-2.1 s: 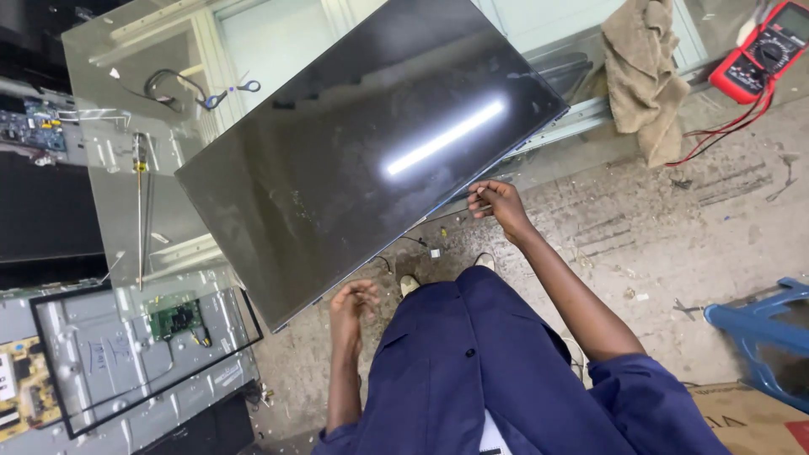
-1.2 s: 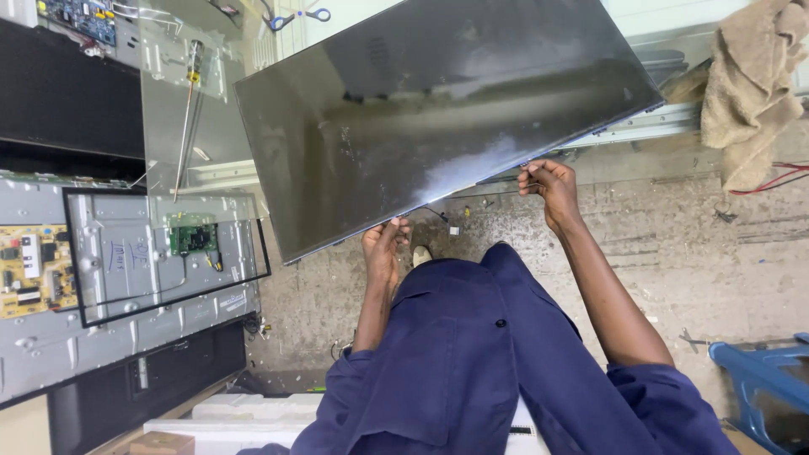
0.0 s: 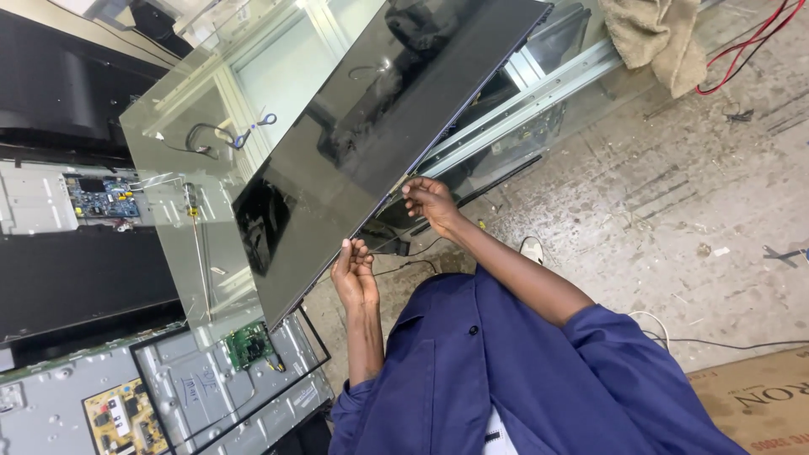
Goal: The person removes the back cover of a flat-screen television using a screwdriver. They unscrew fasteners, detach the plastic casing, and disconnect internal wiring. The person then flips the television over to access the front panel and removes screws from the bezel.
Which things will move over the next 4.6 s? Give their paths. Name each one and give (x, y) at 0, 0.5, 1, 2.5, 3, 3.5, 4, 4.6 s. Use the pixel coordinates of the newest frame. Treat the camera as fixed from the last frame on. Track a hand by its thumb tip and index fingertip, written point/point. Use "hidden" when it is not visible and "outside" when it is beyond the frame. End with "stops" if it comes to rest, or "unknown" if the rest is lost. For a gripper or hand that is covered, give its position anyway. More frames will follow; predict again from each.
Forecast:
flat-screen television: (373, 133) (374, 132) (373, 134) (374, 128) (372, 128) (371, 129) (367, 141) (356, 149)
right hand: (403, 190)/(404, 187) (402, 191)/(404, 187) (402, 190)/(405, 188) (402, 193)/(406, 184) (401, 193)/(406, 188) (403, 195)/(405, 190) (420, 193)/(414, 187) (520, 176)/(514, 166)

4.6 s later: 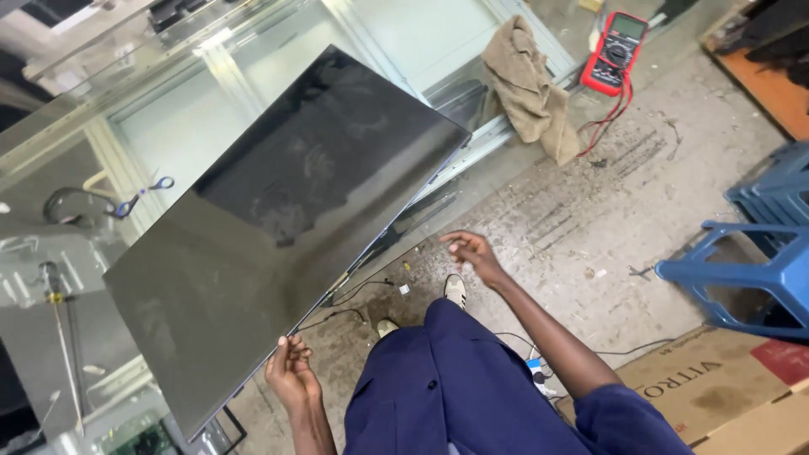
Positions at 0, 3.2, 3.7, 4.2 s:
right hand: (448, 248)/(442, 238) outside outside outside

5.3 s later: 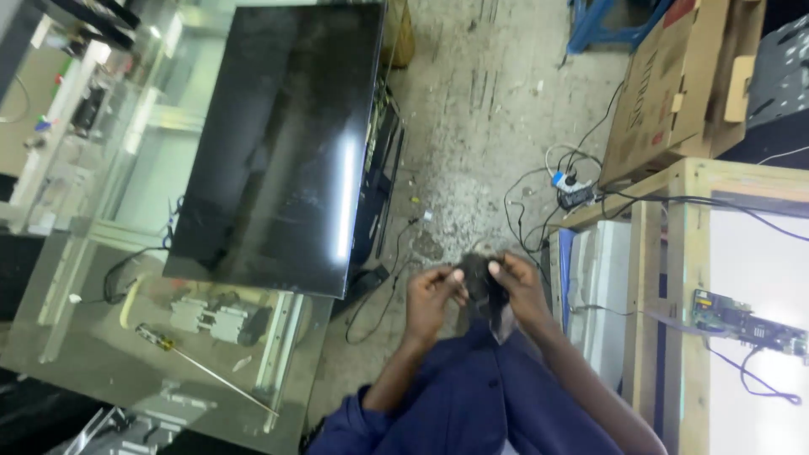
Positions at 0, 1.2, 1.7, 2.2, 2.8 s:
small grey plastic bag: (483, 284) (419, 1) (413, 0) outside outside
left hand: (463, 273)/(466, 277) outside outside stops
right hand: (492, 266)/(482, 263) outside outside/(403, 0) outside outside

